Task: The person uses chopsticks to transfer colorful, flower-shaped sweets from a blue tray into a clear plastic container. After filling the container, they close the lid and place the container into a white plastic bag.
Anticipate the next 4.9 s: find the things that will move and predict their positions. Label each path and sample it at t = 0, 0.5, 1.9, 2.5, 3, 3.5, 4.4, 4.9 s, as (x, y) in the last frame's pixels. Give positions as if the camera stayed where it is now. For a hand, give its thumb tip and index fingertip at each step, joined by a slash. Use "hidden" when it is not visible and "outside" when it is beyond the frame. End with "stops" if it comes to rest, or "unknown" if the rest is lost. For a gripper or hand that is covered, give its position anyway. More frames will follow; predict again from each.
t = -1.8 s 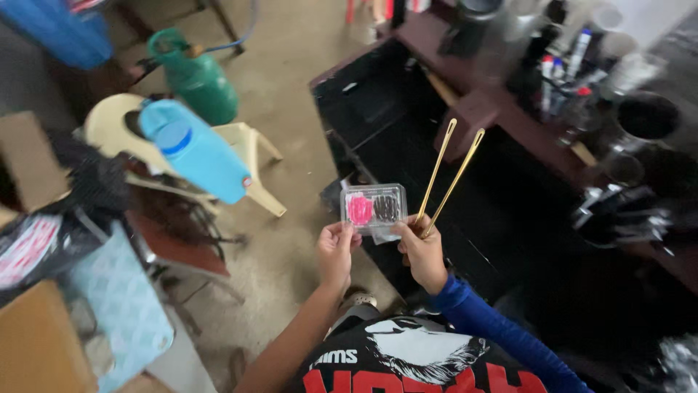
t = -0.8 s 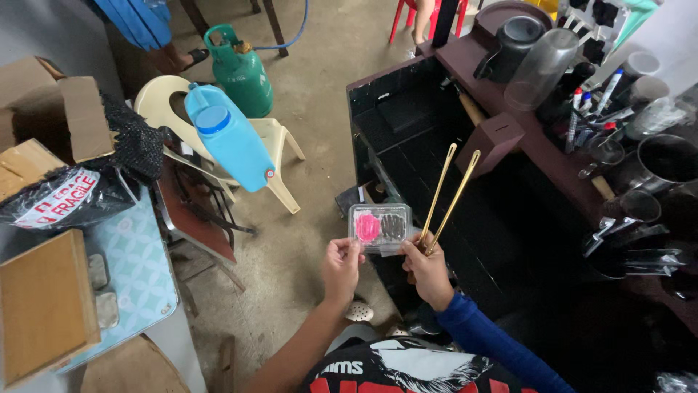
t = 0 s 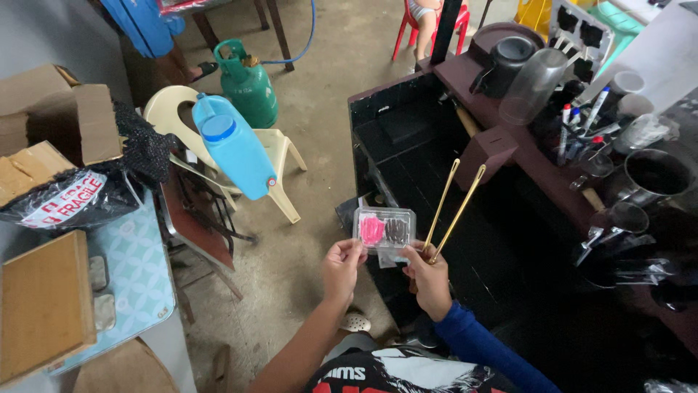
clear plastic container with pink and dark sweets: (385, 229) (392, 232) (380, 225) (383, 221) (382, 221) (379, 243) (356, 259) (357, 265)
gold tongs: (448, 214) (455, 216) (448, 208) (444, 210) (446, 207) (441, 211) (413, 203) (408, 205)
left hand: (357, 244)/(359, 243) (365, 245)/(367, 245) (351, 238)/(352, 236) (353, 226)/(353, 224) (354, 229)/(355, 228) (355, 262)/(354, 255) (349, 259)/(351, 250) (351, 267)/(349, 256)
right hand: (408, 248)/(410, 246) (413, 250)/(416, 251) (398, 247)/(404, 249) (397, 247)/(404, 247) (399, 241)/(405, 241) (408, 257)/(411, 255) (388, 251)/(387, 249) (388, 253)/(387, 253)

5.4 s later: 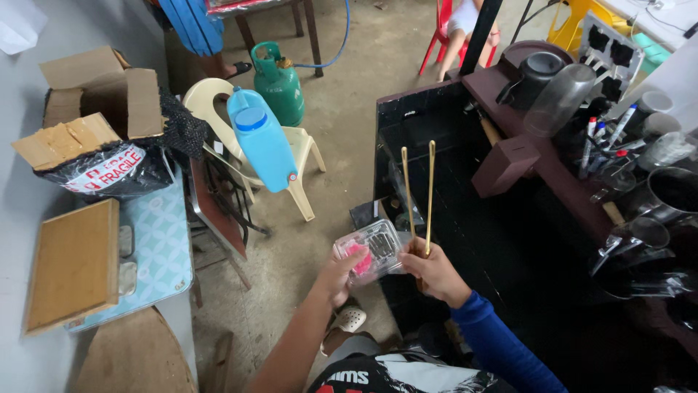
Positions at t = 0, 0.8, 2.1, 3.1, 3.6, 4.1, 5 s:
clear plastic container with pink and dark sweets: (370, 251) (371, 244) (416, 263) (392, 279) (389, 282) (379, 284) (353, 249)
gold tongs: (420, 203) (428, 206) (487, 246) stops
left hand: (364, 248)/(365, 237) (363, 240)/(366, 232) (396, 250)/(411, 254) (391, 246)/(402, 253) (394, 253)/(402, 256) (384, 255)/(392, 257) (335, 226)/(346, 226)
right hand: (400, 255)/(403, 254) (431, 247)/(430, 245) (445, 247)/(442, 249) (419, 265)/(417, 265) (416, 270)/(416, 269) (406, 271)/(409, 273) (378, 260)/(376, 263)

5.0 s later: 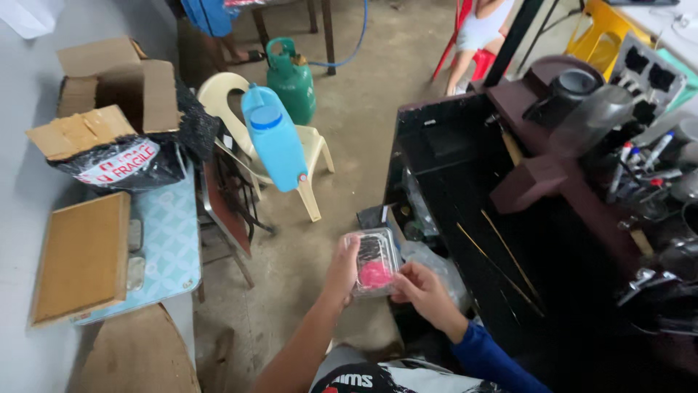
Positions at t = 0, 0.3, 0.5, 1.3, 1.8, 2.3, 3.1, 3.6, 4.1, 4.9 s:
clear plastic container with pink and dark sweets: (372, 261) (323, 252) (277, 250) (209, 246) (211, 253) (222, 253) (310, 246) (434, 317) (496, 311) (502, 299)
left hand: (355, 236)/(365, 236) (303, 231)/(314, 227) (255, 232)/(267, 226) (185, 230)/(199, 225) (184, 236)/(200, 231) (197, 235)/(212, 231) (290, 228)/(304, 219) (442, 287)/(447, 297) (482, 282)/(482, 285) (413, 224)/(412, 229)
right hand: (397, 274)/(395, 276) (350, 268)/(352, 270) (305, 267)/(308, 269) (239, 261)/(243, 264) (241, 271)/(243, 271) (248, 272)/(252, 275) (337, 263)/(336, 267) (466, 317)/(454, 313) (501, 329)/(498, 327) (444, 263)/(461, 259)

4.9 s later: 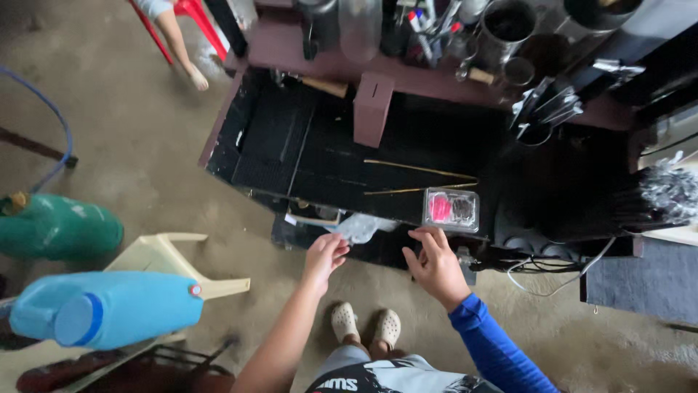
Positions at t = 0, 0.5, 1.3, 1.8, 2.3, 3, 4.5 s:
left hand: (337, 235)/(340, 237) (355, 222)/(355, 219) (321, 195)/(326, 197) (321, 198)/(314, 200) (322, 198)/(320, 188) (323, 194)/(325, 186) (335, 200)/(330, 189)
right hand: (405, 252)/(411, 234) (392, 232)/(392, 215) (401, 224)/(392, 219) (388, 230)/(384, 234) (347, 200)/(346, 196) (342, 189)/(339, 185) (339, 166)/(338, 162)

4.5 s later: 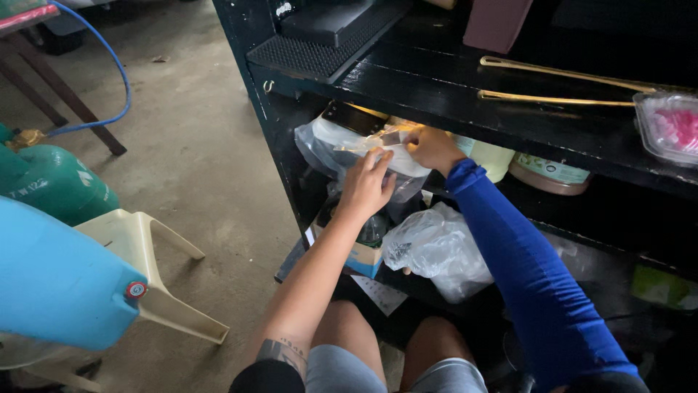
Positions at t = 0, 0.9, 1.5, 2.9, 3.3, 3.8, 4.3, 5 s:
white plastic bag: hidden (398, 149) (391, 154) (477, 287) (457, 297) (441, 302) (452, 283) (442, 292)
left hand: (393, 176)/(391, 152) (398, 180)/(396, 158) (402, 183)/(396, 157) (434, 301)/(434, 269) (440, 294)/(443, 283) (458, 286)/(456, 287) (397, 244)/(429, 260) (445, 288)/(448, 291)
right hand: (407, 147)/(405, 143) (404, 136)/(408, 134) (400, 154)/(389, 142) (577, 276)/(574, 273) (553, 291)/(551, 287) (471, 305)/(489, 283) (492, 292)/(486, 294) (476, 293)/(473, 288)

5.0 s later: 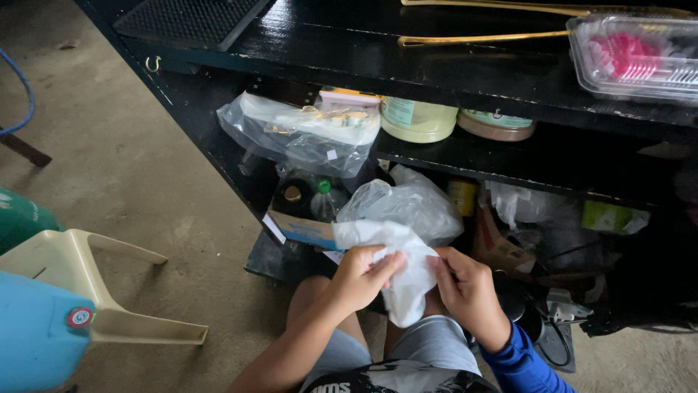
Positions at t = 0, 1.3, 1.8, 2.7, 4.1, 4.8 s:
white plastic bag: (399, 265) (379, 276) (379, 275) (409, 281) (633, 231) hidden
left hand: (401, 260)/(406, 261) (405, 276)/(397, 275) (371, 266)/(388, 252) (381, 272)/(382, 247) (524, 178)/(536, 181) unknown
right hand: (432, 261)/(429, 256) (404, 288)/(411, 278) (426, 257)/(421, 261) (441, 244)/(440, 246) outside unknown

